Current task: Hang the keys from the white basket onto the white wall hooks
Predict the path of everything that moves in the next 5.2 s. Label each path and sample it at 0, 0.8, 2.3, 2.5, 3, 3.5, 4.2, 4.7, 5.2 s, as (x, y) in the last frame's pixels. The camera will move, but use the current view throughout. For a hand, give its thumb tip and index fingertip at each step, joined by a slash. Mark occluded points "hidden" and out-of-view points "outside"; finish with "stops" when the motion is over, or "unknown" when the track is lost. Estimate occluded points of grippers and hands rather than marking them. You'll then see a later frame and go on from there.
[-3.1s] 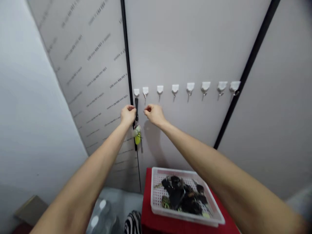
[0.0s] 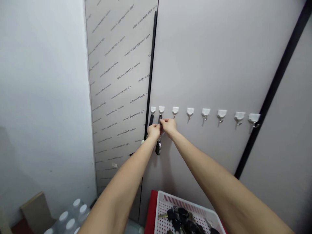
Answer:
key bunch with silver clip and ring: hidden hidden (176, 215) (176, 213) (182, 221) (183, 219) (180, 214) (178, 190) (173, 132)
left hand: (161, 125)/(162, 127) (175, 213)/(178, 209) (173, 209)/(175, 199) (173, 203)/(174, 197) (180, 211)/(179, 206) (181, 216)/(183, 212) (182, 207)/(179, 204) (185, 182)/(181, 181) (174, 125)/(173, 125)
right hand: (161, 120)/(160, 123) (194, 223)/(190, 221) (183, 221)/(179, 214) (184, 214)/(185, 220) (188, 215)/(185, 214) (192, 222)/(189, 218) (188, 217)/(182, 209) (182, 175)/(180, 174) (175, 120)/(177, 120)

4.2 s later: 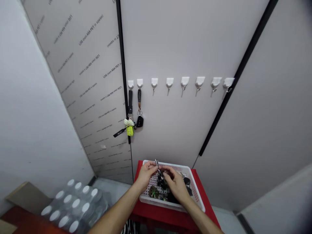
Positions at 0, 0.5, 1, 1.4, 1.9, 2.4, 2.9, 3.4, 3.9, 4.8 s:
key bunch with silver clip and ring: (160, 172) (158, 156) (153, 106) stops
key bunch with clip and long silver key: hidden hidden hidden hidden hidden hidden hidden hidden (171, 178) (164, 120)
left hand: (159, 167)/(158, 166) (161, 148)/(159, 148) (151, 97)/(150, 97) (151, 103)/(151, 100) (157, 162)/(159, 160) (172, 193)/(174, 191) (169, 187)/(170, 191) (161, 183)/(163, 183) (166, 176)/(168, 170) (158, 119)/(161, 118)
right hand: (164, 173)/(160, 169) (159, 143)/(158, 143) (151, 90)/(154, 91) (154, 96)/(154, 96) (172, 167)/(170, 167) (179, 188)/(176, 184) (184, 177)/(179, 174) (180, 180)/(175, 178) (175, 168)/(175, 171) (166, 104)/(166, 105)

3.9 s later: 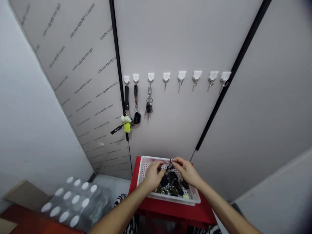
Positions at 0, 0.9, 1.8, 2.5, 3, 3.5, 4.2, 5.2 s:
key bunch with clip and long silver key: (168, 173) (161, 116) (163, 102) stops
bunch of black and silver keys: hidden hidden hidden (166, 177) (164, 176) (164, 179) (166, 170) (180, 93)
left hand: (163, 171)/(165, 165) (155, 116)/(158, 114) (157, 117)/(159, 113) (162, 180)/(163, 174) (160, 173)/(162, 172) (161, 174)/(163, 171) (162, 168)/(166, 167) (178, 95)/(178, 93)
right hand: (173, 163)/(172, 166) (163, 99)/(163, 100) unknown

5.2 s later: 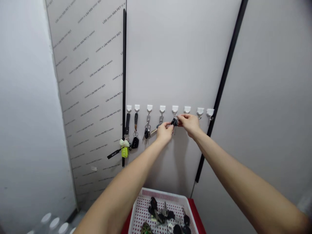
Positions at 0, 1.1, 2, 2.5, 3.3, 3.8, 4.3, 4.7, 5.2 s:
small bunch with round black key: hidden hidden (171, 220) (170, 217) (178, 196) (176, 189) (187, 134) (186, 125) (185, 128)
left hand: (173, 126)/(172, 124) (155, 212)/(159, 207) (152, 201)/(153, 203) (152, 193)/(151, 195) (173, 195)/(177, 198) (177, 181)/(181, 185) (182, 133)/(183, 130) (184, 136)/(184, 133) (165, 188)/(168, 185)
right hand: (177, 116)/(177, 118) (172, 214)/(167, 210) (175, 222)/(172, 226) (170, 208)/(172, 214) (180, 186)/(177, 188) (181, 184)/(179, 187) (190, 125)/(190, 127) (189, 117)/(188, 120) (176, 186)/(172, 187)

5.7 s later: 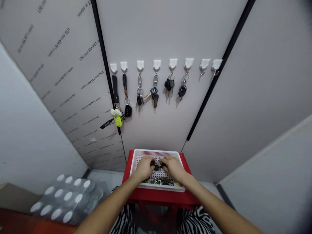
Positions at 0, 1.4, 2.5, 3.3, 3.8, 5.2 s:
bunch of several black-headed keys: (157, 164) (158, 159) (204, 85) (200, 84) stops
black-headed keys on a ring: (149, 165) (149, 165) (149, 165) (149, 165) (147, 163) (167, 155)
left hand: (153, 167)/(156, 162) (156, 160)/(160, 155) (196, 91)/(199, 84) (173, 119)/(175, 113) (143, 165)/(148, 163) (167, 150)/(168, 151)
right hand: (165, 167)/(159, 163) (162, 159)/(164, 161) (209, 78)/(208, 81) (204, 97)/(201, 95) (163, 168)/(159, 168) (168, 154)/(166, 156)

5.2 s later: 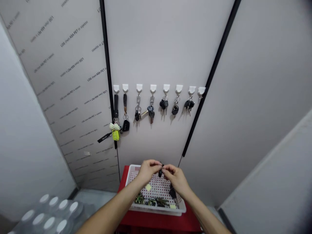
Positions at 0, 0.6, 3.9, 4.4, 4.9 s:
black-headed keys on a ring: (161, 171) (169, 163) (197, 109) stops
left hand: (162, 166)/(162, 166) (170, 153)/(172, 153) unknown
right hand: (162, 170)/(161, 172) (175, 154)/(175, 157) (170, 204)/(167, 204) (171, 205)/(167, 203) (171, 194)/(167, 187)

